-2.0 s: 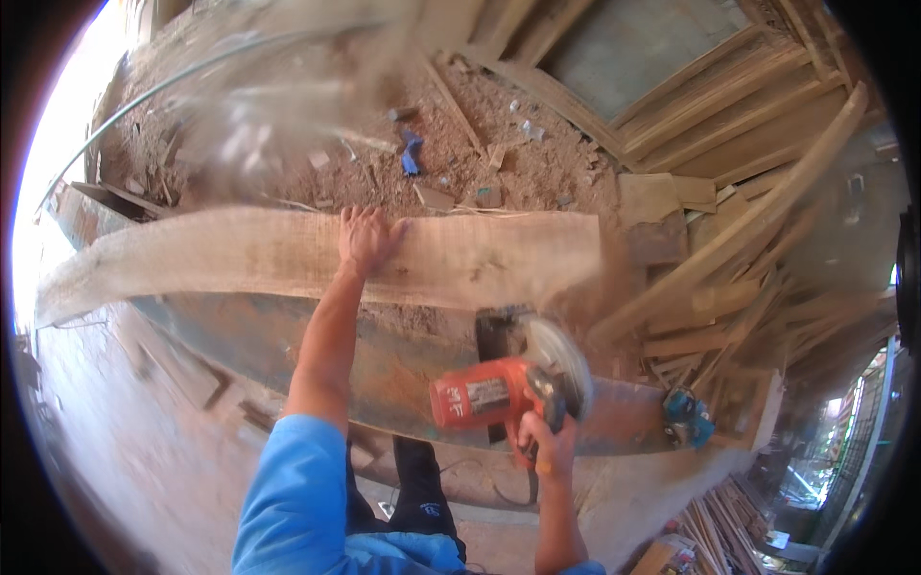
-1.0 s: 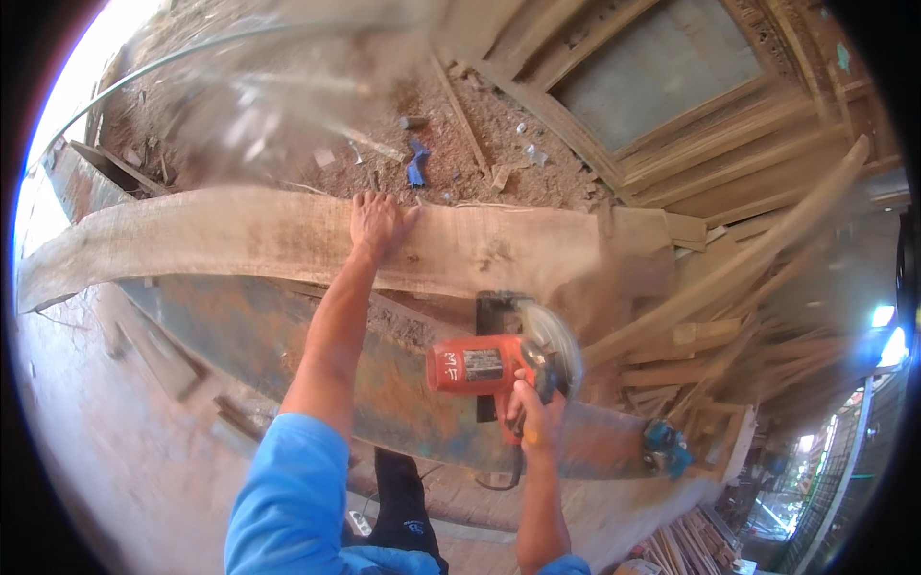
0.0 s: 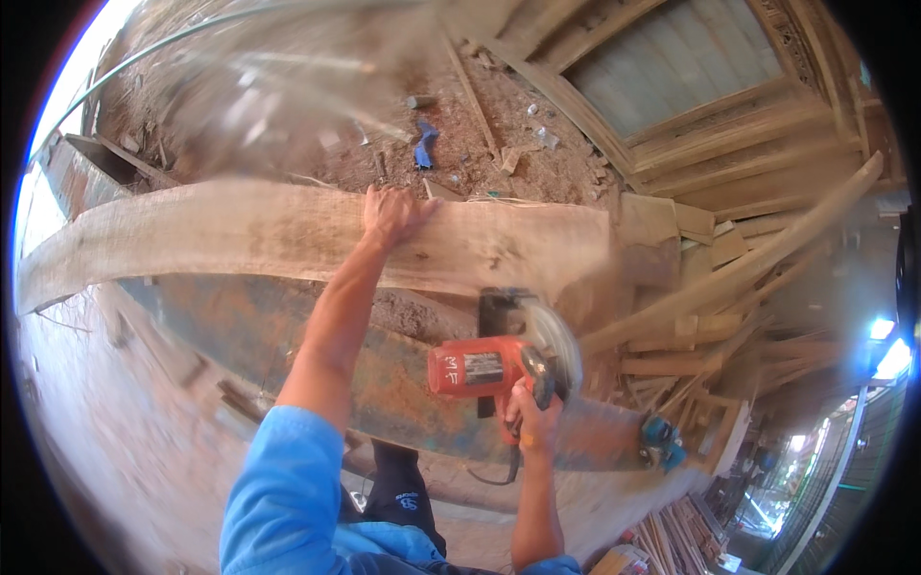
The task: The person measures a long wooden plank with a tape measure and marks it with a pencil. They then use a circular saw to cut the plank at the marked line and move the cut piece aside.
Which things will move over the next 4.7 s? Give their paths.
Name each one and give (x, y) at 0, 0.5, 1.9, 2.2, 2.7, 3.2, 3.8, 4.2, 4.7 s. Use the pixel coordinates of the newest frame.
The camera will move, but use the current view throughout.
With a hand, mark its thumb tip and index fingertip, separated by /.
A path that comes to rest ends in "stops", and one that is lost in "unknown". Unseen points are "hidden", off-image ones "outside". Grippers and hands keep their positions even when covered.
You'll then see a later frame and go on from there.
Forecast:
long wooden plank: (295, 230) (286, 229) (284, 242) (284, 239) (269, 240) (256, 242) (287, 247) (287, 244) (284, 240)
red circular saw: (504, 362) (501, 348) (501, 314) (503, 295) (504, 265) (507, 219) (625, 442) (609, 458) (585, 426)
left hand: (437, 199)/(408, 215) (436, 198)/(404, 218) (431, 215)/(397, 227) (433, 215)/(399, 224) (427, 211)/(401, 224) (417, 222)/(397, 230) (418, 216)/(398, 221) (418, 216)/(398, 219) (420, 218)/(406, 211)
right hand: (517, 387)/(517, 387) (515, 372)/(514, 373) (505, 329)/(507, 335) (506, 309)/(507, 316) (506, 271)/(506, 280) (511, 214)/(510, 227) (650, 429)/(635, 434) (559, 452)/(570, 455) (548, 416)/(553, 414)

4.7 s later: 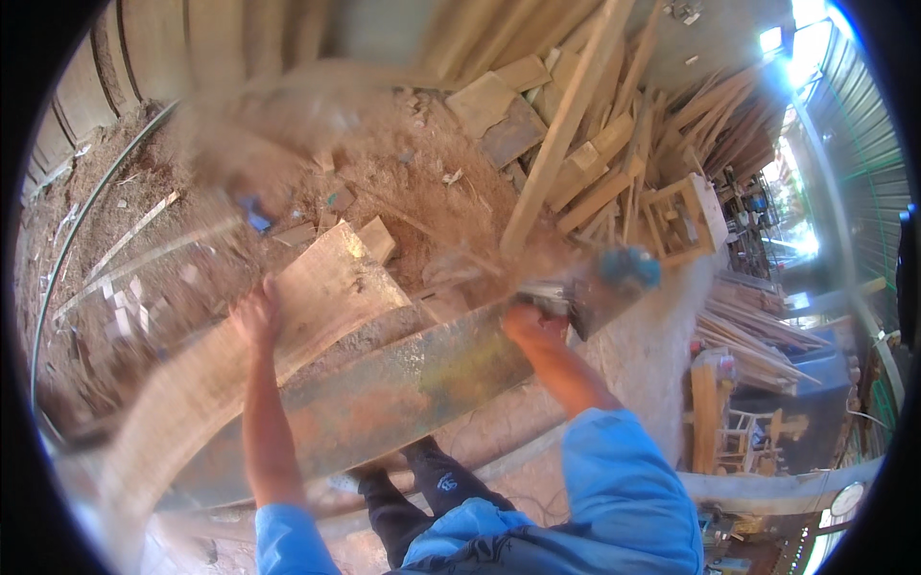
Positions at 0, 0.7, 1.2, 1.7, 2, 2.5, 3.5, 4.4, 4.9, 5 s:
long wooden plank: (209, 377) (203, 383) (222, 388) (209, 436) (231, 428) (244, 421) hidden (315, 360) (251, 415) (227, 441)
red circular saw: (547, 306) (540, 314) (543, 318) (543, 318) (545, 324) (593, 453) (527, 376) (515, 379) hidden hidden
left hand: (270, 278)/(263, 280) (270, 277)/(261, 288) (292, 293)/(283, 305) (336, 346)/(322, 348) (335, 348)/(314, 347) (324, 345)/(311, 345) (304, 365)/(283, 351) (322, 351)/(287, 337) stops
right hand: (510, 323)/(515, 318) (508, 325)/(510, 319) (516, 322)/(516, 308) (519, 310)/(512, 292) (514, 320)/(514, 302) (559, 429)/(558, 405) (485, 392)/(483, 390) (457, 443)/(457, 443) (392, 369)/(385, 343) (342, 356)/(337, 328)

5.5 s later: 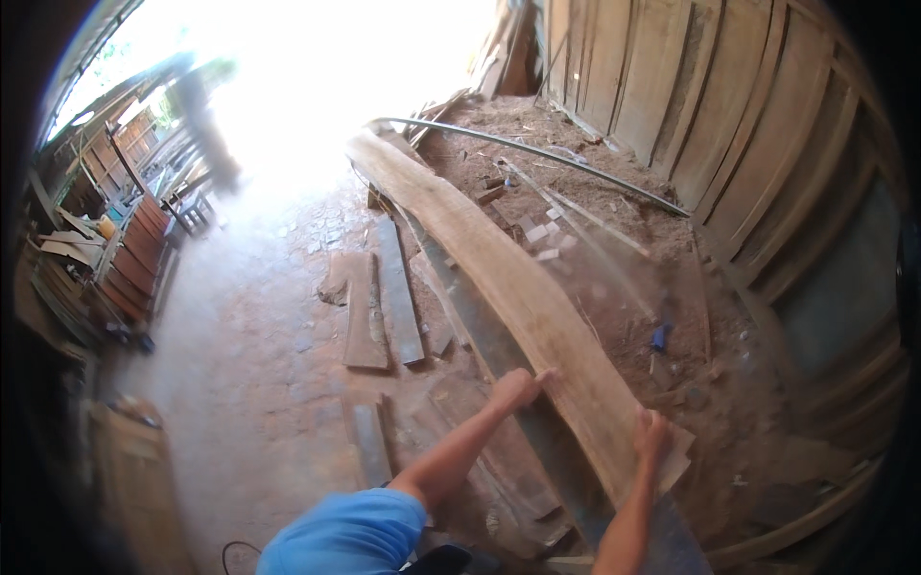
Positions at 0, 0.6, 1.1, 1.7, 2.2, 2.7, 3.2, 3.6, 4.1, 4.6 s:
long wooden plank: (511, 280) (511, 297) (501, 317) (501, 334) (515, 356) (527, 326) (503, 285) (498, 285) (467, 254) (467, 254)
left hand: (553, 375)/(527, 388) (561, 393)/(548, 421) (569, 469)/(549, 496) (526, 489)/(515, 501) (438, 504)/(429, 498) (349, 493)/(348, 483) (310, 372)/(322, 387) (259, 439)/(265, 454) (281, 306)/(283, 323) (285, 247)/(283, 263)
right hand: (640, 410)/(650, 413) (633, 422)/(642, 427) (641, 498)/(646, 500) (596, 536)/(604, 533) (600, 552)/(615, 546) (616, 545)/(624, 553) (510, 474)/(551, 458) (525, 472)/(550, 467) (422, 310)/(425, 319) (437, 216)/(440, 230)

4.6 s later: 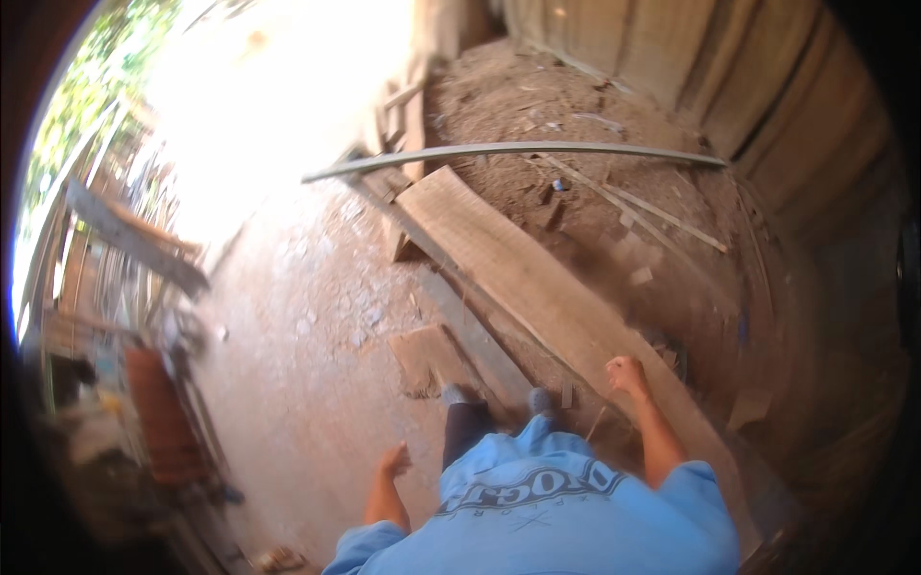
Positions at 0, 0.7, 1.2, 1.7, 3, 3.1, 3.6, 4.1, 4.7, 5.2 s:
long wooden plank: (583, 328) (639, 361) (602, 347) (602, 347) (602, 347) (602, 347) (602, 347) (606, 391) (637, 436) (647, 435)
left hand: (405, 440)/(408, 449) (454, 216)/(448, 219) (448, 336)/(443, 333) (407, 369)/(403, 368) (422, 332)/(412, 346) (439, 319)/(429, 331) (450, 321)/(445, 334) (563, 283)/(557, 267) (555, 292)/(558, 287) (555, 284)/(560, 271)
right hand: (607, 364)/(609, 372) (464, 477)/(455, 476) (489, 476)/(474, 476) (466, 509)/(472, 513) (497, 457)/(495, 458) (500, 446)/(497, 447) (589, 461)/(581, 461) (676, 483)/(665, 478) (689, 490)/(673, 486) (686, 484)/(674, 482)

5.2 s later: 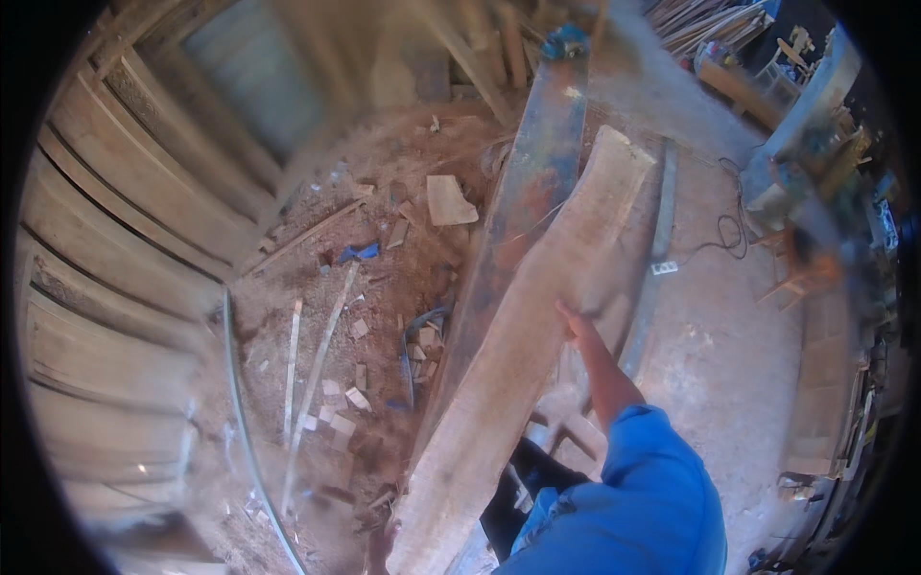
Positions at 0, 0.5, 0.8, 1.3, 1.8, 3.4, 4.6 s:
long wooden plank: (515, 345) (564, 380) (605, 392) (670, 384) (713, 303) (714, 112) (661, 33)
left hand: (399, 525)/(385, 517) (419, 565)/(407, 562) (456, 571)/outside (561, 508)/(537, 512) (691, 372)/(673, 370) (693, 99)/(687, 107) (636, 14)/(631, 17)
right hand: (556, 299)/(557, 305) (620, 348)/(615, 348) (672, 383)/(664, 376) (727, 367)/(719, 367) (769, 281)/(763, 284) (738, 89)/(736, 92) (677, 17)/(676, 19)

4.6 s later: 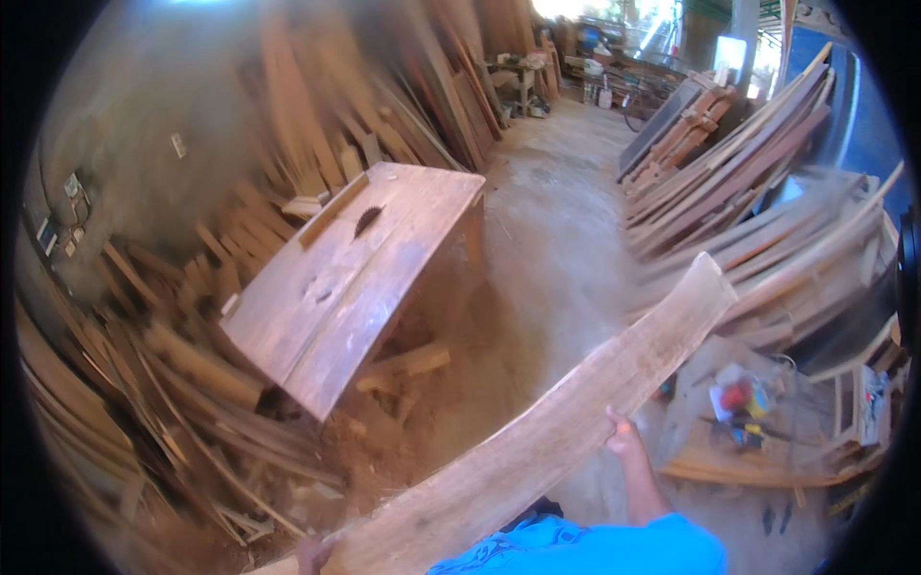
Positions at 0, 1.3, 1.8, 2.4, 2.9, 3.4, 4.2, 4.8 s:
long wooden plank: (525, 460) (488, 209) (472, 221) (459, 225) (453, 225) (444, 237) (428, 233) (422, 217)
left hand: (338, 536)/(324, 542) (429, 222)/(415, 241) (433, 208)/(423, 229) (448, 204)/(437, 210) (456, 233)/(460, 257) (446, 237)/(457, 258) (406, 271)/(418, 291) (519, 203)/(518, 218)
right hand: (608, 409)/(604, 405) (538, 167)/(535, 173) (525, 164)/(523, 172) (522, 156)/(520, 163) (512, 154)/(511, 162) (458, 171)/(459, 180) (460, 173)/(464, 182) (502, 175)/(509, 191)

